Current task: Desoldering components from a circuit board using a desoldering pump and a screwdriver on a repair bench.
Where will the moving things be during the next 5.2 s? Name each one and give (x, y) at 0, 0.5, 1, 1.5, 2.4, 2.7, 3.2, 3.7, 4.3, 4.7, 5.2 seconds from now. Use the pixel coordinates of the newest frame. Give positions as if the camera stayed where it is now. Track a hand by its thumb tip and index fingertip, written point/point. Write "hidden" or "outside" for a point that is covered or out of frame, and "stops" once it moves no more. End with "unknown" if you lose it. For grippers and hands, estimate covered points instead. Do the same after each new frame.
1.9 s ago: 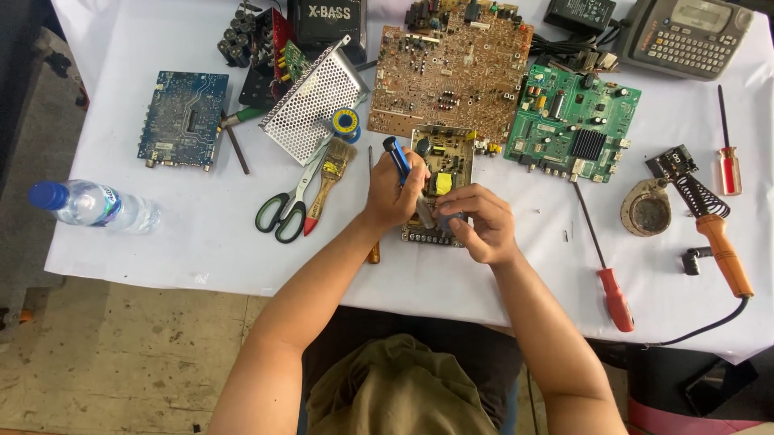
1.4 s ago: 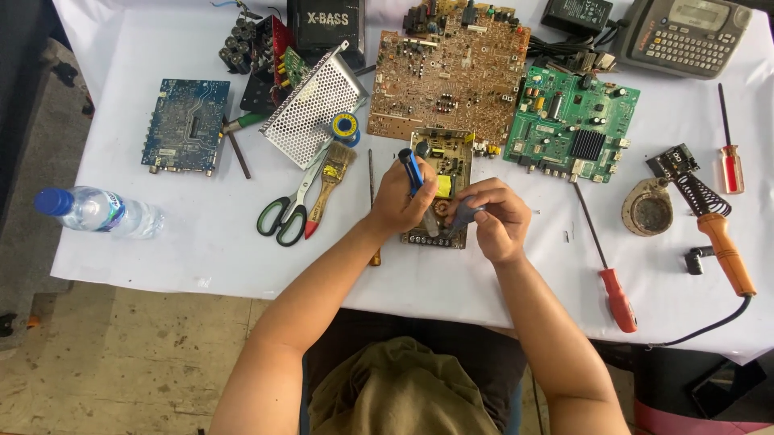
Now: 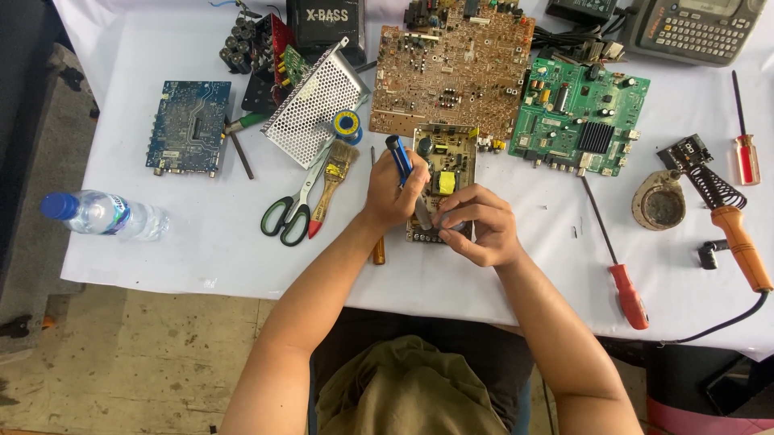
right hand: (441, 229)/(445, 226) (440, 227)/(445, 222) (442, 238)/(441, 227) (439, 253)/(447, 239) (451, 238)/(445, 221) (447, 238)/(442, 221) (440, 243)/(434, 233) (433, 241)/(434, 222) (450, 229)/(427, 225) (433, 240)/(423, 227) (437, 241)/(433, 227)

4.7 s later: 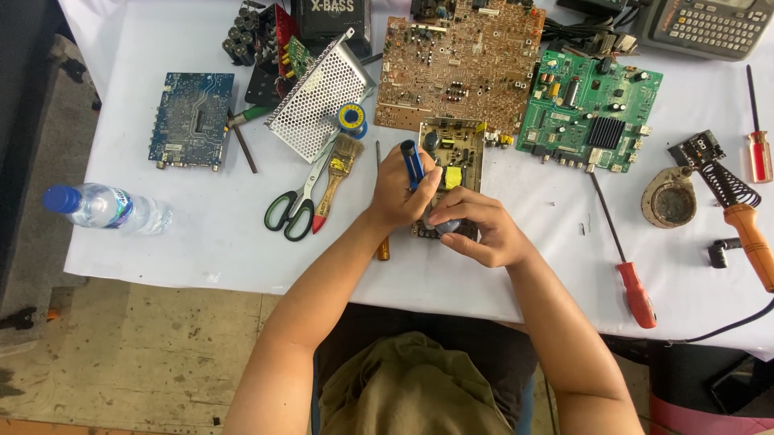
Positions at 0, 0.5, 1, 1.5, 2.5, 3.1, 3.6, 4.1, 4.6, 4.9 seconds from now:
blue utility knife: (417, 180) (415, 179) (411, 175) (409, 172) (411, 174) (406, 171) stops
left hand: (437, 170)/(429, 189) (433, 169)/(423, 189) (428, 166)/(422, 189) (424, 163)/(419, 185) (424, 160)/(420, 184) (418, 160)/(415, 185) stops
right hand: (441, 237)/(431, 223) (446, 238)/(442, 223) (443, 234)/(441, 214) (442, 230)/(442, 215) (441, 248)/(436, 236) (443, 249)/(441, 234) (441, 253)/(441, 229) (430, 240)/(425, 224) stops

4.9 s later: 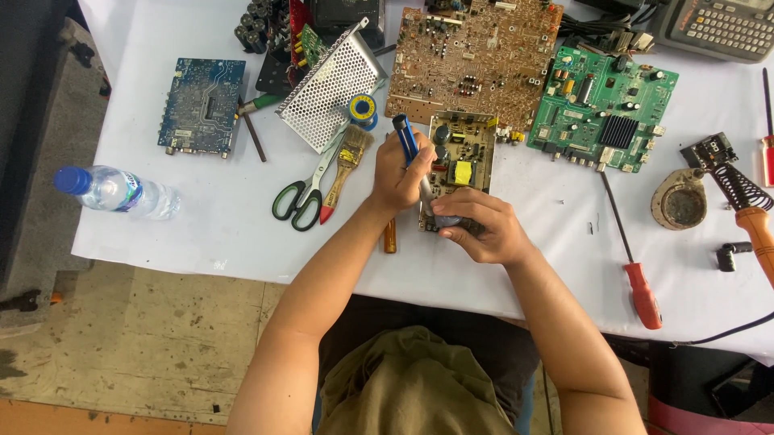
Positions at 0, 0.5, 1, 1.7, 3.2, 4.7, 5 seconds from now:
right hand: (436, 230)/(435, 212) (435, 238)/(434, 223) (444, 246)/(441, 231) (442, 229)/(442, 215) (446, 224)/(444, 209) (438, 228)/(435, 217) (436, 234)/(431, 224)

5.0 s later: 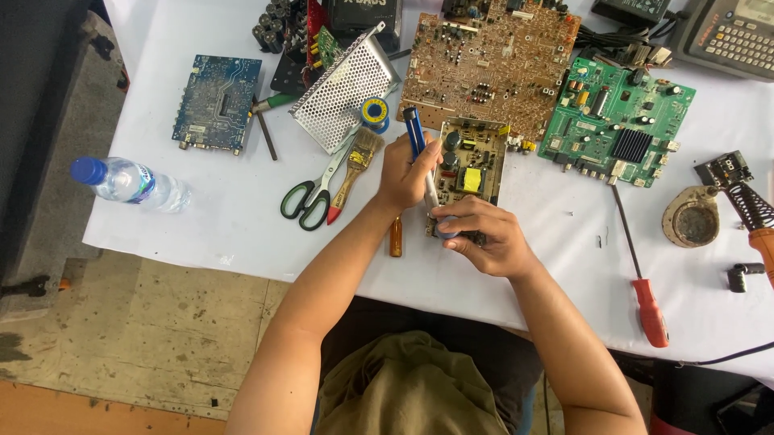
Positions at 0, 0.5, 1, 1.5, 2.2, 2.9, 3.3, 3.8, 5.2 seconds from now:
blue utility knife: (421, 158) (423, 160) (423, 161) (423, 160) (421, 160) (434, 169) (457, 187) (446, 181) (440, 177)
gray-blue handled screwdriver: (447, 226) (444, 226) (443, 227) (440, 229) (444, 226) (493, 204) (506, 203) (493, 212) (476, 237)
left hand: (435, 140)/(433, 169) (437, 141)/(433, 172) (438, 145)/(434, 173) (439, 144)/(435, 173) (439, 144)/(434, 173) (445, 156)/(443, 181) (478, 186)/(462, 198) (462, 175)/(453, 191) (456, 170)/(448, 190)
right hand: (442, 240)/(438, 229) (441, 243)/(439, 235) (432, 252)/(438, 237) (441, 237)/(431, 222) (444, 250)/(441, 233) (500, 209)/(498, 200) (521, 199)/(520, 193) (496, 211)/(493, 206) (466, 256)/(468, 233)

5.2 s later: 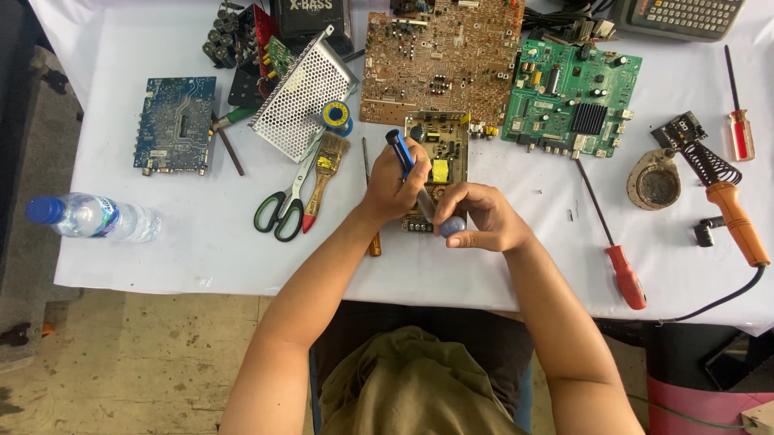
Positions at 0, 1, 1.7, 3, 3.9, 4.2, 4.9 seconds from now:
gray-blue handled screwdriver: (451, 226) (458, 215) (448, 214) (449, 220) (447, 216) (448, 217) (444, 209)
right hand: (443, 245)/(443, 223) (461, 212)/(441, 216) (438, 221)/(431, 210) (444, 222)/(432, 221) (443, 223)/(437, 210) (452, 208)/(433, 210) (442, 210)/(432, 199)

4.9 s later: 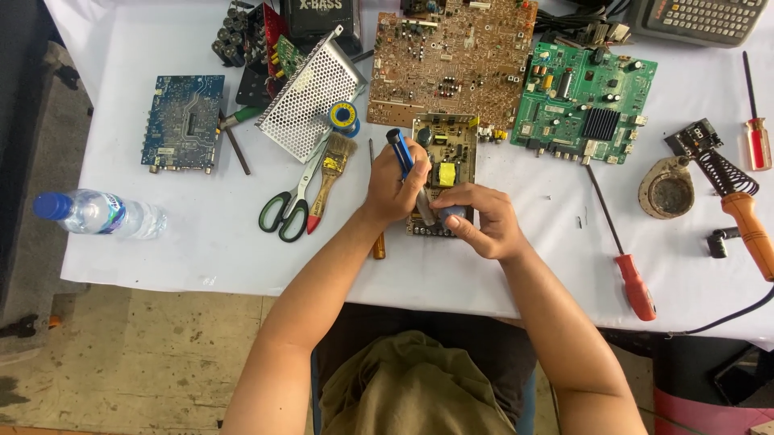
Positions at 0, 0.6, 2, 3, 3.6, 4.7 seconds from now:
left hand: (422, 160)/(417, 183) (420, 159)/(412, 184) (422, 162)/(415, 186) (418, 157)/(419, 182) (417, 149)/(420, 180) (414, 140)/(421, 176)
right hand: (447, 216)/(437, 205) (446, 228)/(439, 213) (442, 245)/(438, 229) (440, 224)/(438, 209) (450, 210)/(447, 194) (458, 212)/(453, 190)

